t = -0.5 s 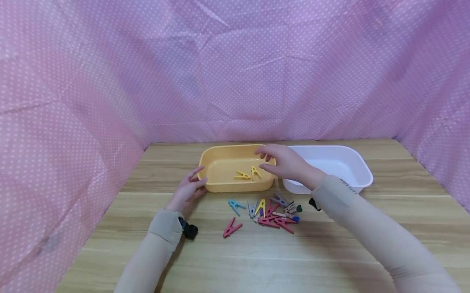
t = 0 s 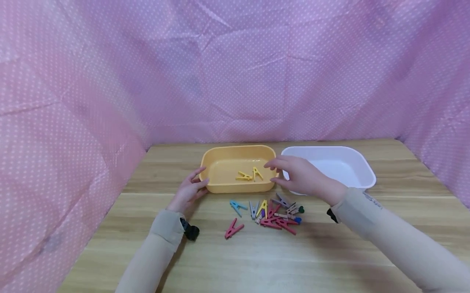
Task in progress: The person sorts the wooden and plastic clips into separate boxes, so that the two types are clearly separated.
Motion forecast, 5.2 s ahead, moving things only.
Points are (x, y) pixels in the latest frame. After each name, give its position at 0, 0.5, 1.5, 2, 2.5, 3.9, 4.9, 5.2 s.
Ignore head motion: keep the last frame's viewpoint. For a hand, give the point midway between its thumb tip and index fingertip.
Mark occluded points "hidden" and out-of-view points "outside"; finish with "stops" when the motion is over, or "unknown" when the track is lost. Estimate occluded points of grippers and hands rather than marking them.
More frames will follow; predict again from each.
red plastic clothespin: (286, 224) (286, 224) (286, 224) (286, 224) (286, 224) (285, 221) (276, 195) (276, 188)
right hand: (268, 175) (278, 190) (277, 217) (279, 220) (284, 225) (288, 225) (280, 199) (278, 191)

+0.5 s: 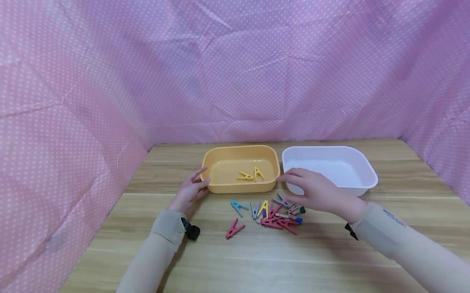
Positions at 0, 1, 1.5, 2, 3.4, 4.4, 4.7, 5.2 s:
red plastic clothespin: (287, 224) (287, 224) (287, 224) (287, 224) (286, 223) (277, 197) (277, 189) (273, 180)
right hand: (279, 192) (278, 218) (280, 221) (286, 227) (289, 226) (281, 200) (280, 192) (275, 184)

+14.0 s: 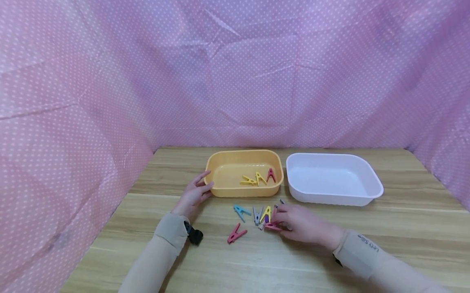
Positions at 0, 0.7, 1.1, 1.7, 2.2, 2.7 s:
red plastic clothespin: (272, 226) (274, 198) (270, 183) (263, 169) (256, 161) (255, 163)
right hand: (275, 232) (275, 202) (271, 187) (263, 173) (255, 165) (253, 167)

